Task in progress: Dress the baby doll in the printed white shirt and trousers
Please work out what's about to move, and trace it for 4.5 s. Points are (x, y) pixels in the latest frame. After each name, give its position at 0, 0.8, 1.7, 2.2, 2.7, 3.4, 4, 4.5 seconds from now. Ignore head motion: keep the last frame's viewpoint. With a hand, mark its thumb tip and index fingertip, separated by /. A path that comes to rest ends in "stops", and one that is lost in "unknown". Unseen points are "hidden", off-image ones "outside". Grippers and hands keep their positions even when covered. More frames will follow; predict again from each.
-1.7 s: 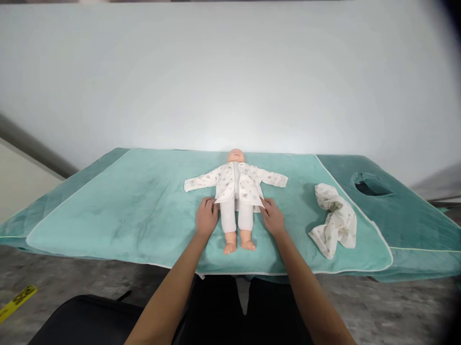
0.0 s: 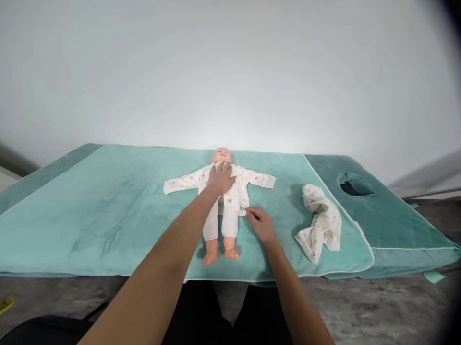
printed white baby trousers: (322, 221) (311, 220) (231, 244) (209, 227) (199, 229) (184, 215) (217, 232) (206, 235)
printed white baby shirt: (228, 190) (219, 183) stops
left hand: (234, 176)/(231, 166) (235, 195)/(236, 184) (222, 239)/(221, 214) (206, 195)/(219, 189) (181, 171)/(189, 168) (162, 158)/(170, 159) (199, 201)/(208, 185) (199, 211)/(208, 200)
right hand: (247, 213)/(242, 212) (309, 202)/(307, 202) (211, 315)/(207, 273) (224, 203)/(225, 185) (200, 169)/(210, 167) (176, 183)/(185, 187) (218, 190)/(207, 198) (206, 198)/(200, 204)

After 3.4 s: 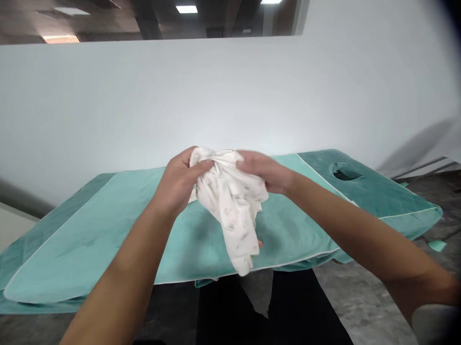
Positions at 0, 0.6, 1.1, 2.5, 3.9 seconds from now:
printed white baby trousers: (232, 196) (249, 212) (239, 217) (237, 227) (244, 237)
left hand: (217, 162)/(216, 164) (235, 190)/(237, 181) (234, 200)/(236, 194) (238, 217)/(237, 208) (248, 221)/(242, 218)
right hand: (233, 172)/(230, 179) (250, 177)/(239, 189) (241, 186)/(233, 196) (246, 224)/(240, 215) (261, 223)/(259, 217)

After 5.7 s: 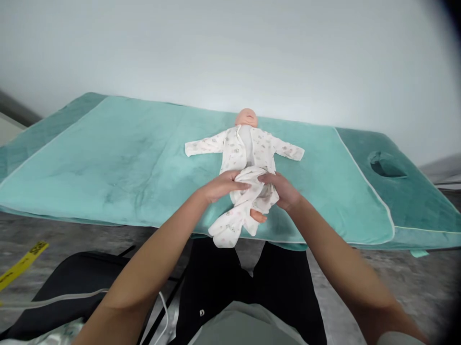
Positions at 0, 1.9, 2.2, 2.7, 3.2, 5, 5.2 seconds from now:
printed white baby trousers: (243, 204) (247, 199) (245, 199) (236, 223) (235, 204) (239, 196) (239, 198)
left hand: (249, 181)/(251, 177) (238, 194)/(241, 178) (238, 198)/(238, 190) (236, 224)/(234, 211) (224, 202)/(223, 191) (210, 165)/(207, 163) (227, 180)/(226, 180)
right hand: (256, 178)/(256, 182) (245, 199)/(240, 190) (247, 197)/(244, 194) (238, 212)/(240, 204) (243, 207)/(242, 203) (287, 174)/(289, 174) (256, 190)/(256, 194)

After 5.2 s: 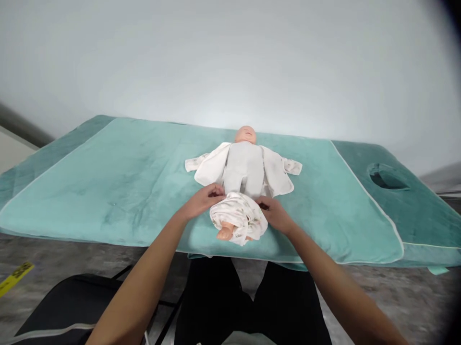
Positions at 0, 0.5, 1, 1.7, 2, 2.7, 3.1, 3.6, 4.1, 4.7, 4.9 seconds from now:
printed white baby trousers: (239, 215) (246, 218) (247, 218) (247, 208) (248, 210) (248, 214) (251, 216) (248, 213) (245, 204) stops
left hand: (226, 197)/(225, 197) (239, 206)/(236, 209) (234, 195)/(229, 201) (229, 183)/(232, 180) (241, 188)/(237, 188) (227, 199)/(224, 201) (227, 202)/(224, 204) (226, 192)/(217, 196) (227, 179)/(221, 185) (228, 170)/(224, 174) (230, 169)/(226, 172)
right hand: (255, 207)/(256, 211) (256, 200)/(261, 201) (269, 204)/(270, 210) (267, 195)/(262, 184) (257, 192)/(253, 189) (279, 206)/(282, 205) (299, 214)/(302, 214) (287, 207)/(293, 210) (267, 181)/(269, 182) (263, 174)/(268, 174) (263, 173)/(268, 176)

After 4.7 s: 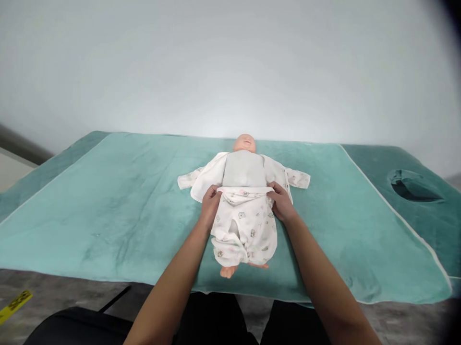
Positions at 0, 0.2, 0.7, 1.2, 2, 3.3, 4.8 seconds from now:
printed white baby trousers: (244, 225) (245, 225) (240, 213) (240, 216) (245, 217) (237, 216) (240, 206)
baby doll: (244, 191) (244, 191) (244, 191) (244, 191) (245, 190) (240, 189) (241, 181)
left hand: (224, 191)/(221, 195) (226, 190)/(222, 193) (227, 173)/(222, 177) (226, 187)/(222, 186) (225, 186)/(224, 185) (226, 175)/(224, 178) (229, 177)/(224, 175)
right hand: (266, 193)/(271, 192) (265, 193)/(271, 195) (264, 174)/(267, 179) (263, 187)/(265, 185) (266, 177)/(268, 182) (258, 178)/(262, 179) (258, 179)/(265, 177)

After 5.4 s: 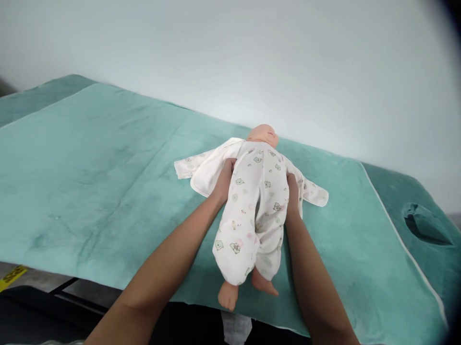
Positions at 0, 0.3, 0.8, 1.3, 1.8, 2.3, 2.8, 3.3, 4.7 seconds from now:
printed white baby trousers: (254, 208) (252, 208) (252, 218) (255, 220) (253, 233) (255, 238) (253, 219) (259, 226) (256, 231)
left hand: (247, 174)/(241, 166) (237, 174)/(237, 167) (221, 273)/(222, 257) (243, 280)/(246, 253) (234, 285)/(230, 298) (205, 312)/(230, 289) (252, 290)/(264, 275) (259, 274)/(271, 261) (228, 284)/(240, 280)
right hand: (277, 180)/(281, 179) (288, 194)/(288, 193) (246, 273)/(241, 272) (263, 273)/(260, 264) (242, 296)/(246, 292) (243, 334)/(239, 334) (272, 279)/(267, 270) (284, 284)/(284, 277) (291, 325)/(283, 322)

